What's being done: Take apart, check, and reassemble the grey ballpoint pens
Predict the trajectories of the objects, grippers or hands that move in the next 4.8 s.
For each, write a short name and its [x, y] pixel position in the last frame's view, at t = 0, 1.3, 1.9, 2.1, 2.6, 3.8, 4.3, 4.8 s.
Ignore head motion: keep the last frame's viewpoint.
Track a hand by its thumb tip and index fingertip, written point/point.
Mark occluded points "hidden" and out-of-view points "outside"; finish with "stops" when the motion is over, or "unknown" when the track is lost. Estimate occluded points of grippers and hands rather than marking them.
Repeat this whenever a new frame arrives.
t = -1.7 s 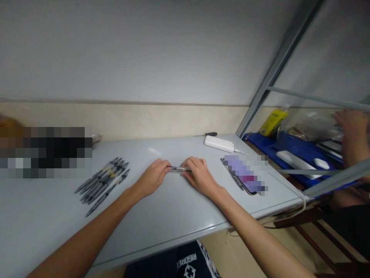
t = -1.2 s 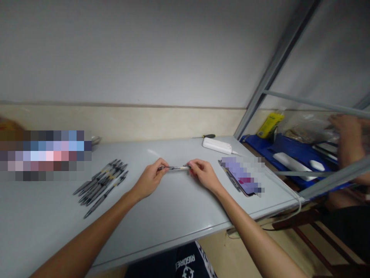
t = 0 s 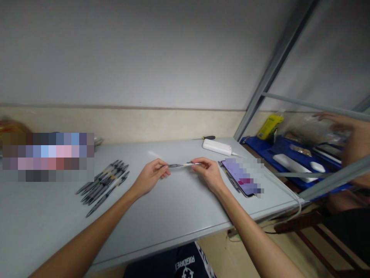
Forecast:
left hand: [169, 167]/[167, 168] [162, 161]/[161, 164] [163, 161]/[162, 165] [165, 163]/[164, 166] [168, 166]/[167, 171] stops
right hand: [191, 166]/[193, 163] [200, 162]/[202, 157] [198, 163]/[200, 158] [195, 165]/[196, 160] [190, 168]/[191, 163] [193, 160]/[192, 172] [193, 162]/[192, 167] [191, 166]/[191, 164]

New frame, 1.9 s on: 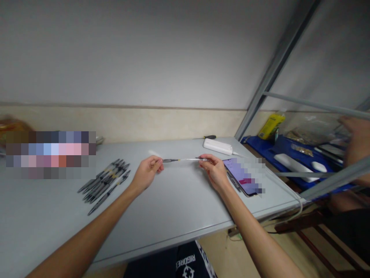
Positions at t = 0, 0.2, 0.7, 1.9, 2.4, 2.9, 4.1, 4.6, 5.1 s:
grey ballpoint pen: [184, 160] [182, 161] [182, 165] [181, 165] [180, 165] [180, 164] [179, 166] stops
left hand: [164, 160]/[163, 164] [166, 162]/[165, 165] [169, 165]/[168, 170] [169, 165]/[166, 165] [168, 164]/[167, 165] [168, 165]/[166, 165] [168, 168]/[167, 168] stops
right hand: [200, 162]/[201, 157] [196, 164]/[197, 159] [191, 167]/[192, 162] [195, 159]/[193, 171] [194, 161]/[193, 166] [192, 165]/[192, 163] [193, 162]/[194, 174] [190, 166]/[190, 167] [192, 164]/[194, 172]

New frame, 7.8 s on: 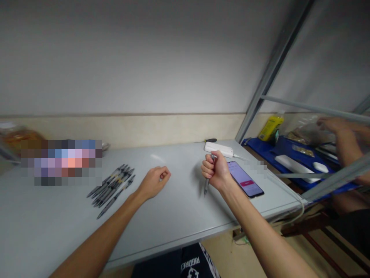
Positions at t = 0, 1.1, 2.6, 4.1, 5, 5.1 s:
grey ballpoint pen: [209, 174] [204, 173] [224, 172] hidden [229, 180] [229, 180]
grey ballpoint pen: [116, 197] [116, 197] [116, 197] [116, 197] [181, 170] [182, 172]
left hand: [170, 175]/[169, 179] [165, 173]/[166, 174] [143, 173]/[149, 169] [164, 162]/[166, 165] [174, 170]/[177, 171] [175, 168]/[178, 172]
right hand: [210, 150]/[214, 162] [201, 157]/[200, 158] [220, 171]/[223, 161] [174, 192]/[172, 182] [188, 176]/[187, 166] [187, 176]/[185, 167]

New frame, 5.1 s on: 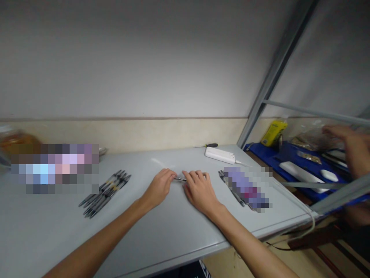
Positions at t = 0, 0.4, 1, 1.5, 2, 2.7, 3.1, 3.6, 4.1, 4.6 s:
grey ballpoint pen: [180, 179] [184, 184] [177, 183] [181, 179] [182, 177] [182, 177] [181, 177] [180, 174] [183, 172] [182, 169]
left hand: [174, 175]/[177, 179] [178, 182]/[179, 183] [168, 183]/[170, 185] [176, 179]/[175, 184] [174, 179]/[176, 179] [171, 176]/[173, 177] [170, 175]/[173, 176] [168, 173]/[171, 175] [166, 170]/[165, 180] [163, 167]/[164, 175]
right hand: [186, 184]/[184, 174] [183, 188]/[190, 196] [182, 184]/[182, 185] [185, 179]/[184, 178] [188, 178]/[188, 177] [188, 179]/[188, 177] [187, 180]/[188, 177] [189, 177]/[188, 172] [192, 175]/[192, 171] [201, 169]/[201, 166]

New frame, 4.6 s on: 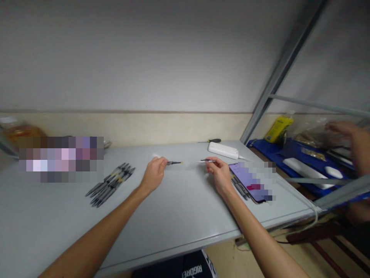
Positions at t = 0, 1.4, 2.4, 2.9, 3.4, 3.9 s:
left hand: [167, 160]/[168, 167] [172, 163]/[173, 172] [173, 165]/[174, 171] [174, 168]/[177, 168] stops
right hand: [205, 162]/[205, 160] [197, 166]/[197, 162] [196, 169]/[195, 166] [196, 165]/[196, 177] [197, 164]/[197, 177] [199, 164]/[197, 161]

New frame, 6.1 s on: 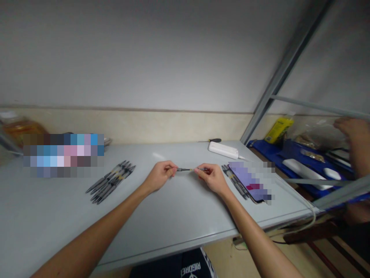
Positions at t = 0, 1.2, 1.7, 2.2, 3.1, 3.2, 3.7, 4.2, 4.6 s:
grey ballpoint pen: [188, 170] [193, 168] [191, 169] [204, 170] [207, 170] [207, 171] [205, 173] [206, 178] [206, 178]
left hand: [178, 169]/[177, 172] [181, 169]/[182, 173] [179, 169]/[179, 172] [185, 173]/[186, 173] [169, 164]/[171, 166] stops
right hand: [194, 169]/[196, 174] [197, 164]/[200, 172] [196, 166]/[198, 174] [213, 155]/[208, 157] [211, 144]/[214, 158] [210, 144]/[213, 158] [207, 144]/[206, 159] [204, 153]/[206, 163] [204, 153]/[205, 163]

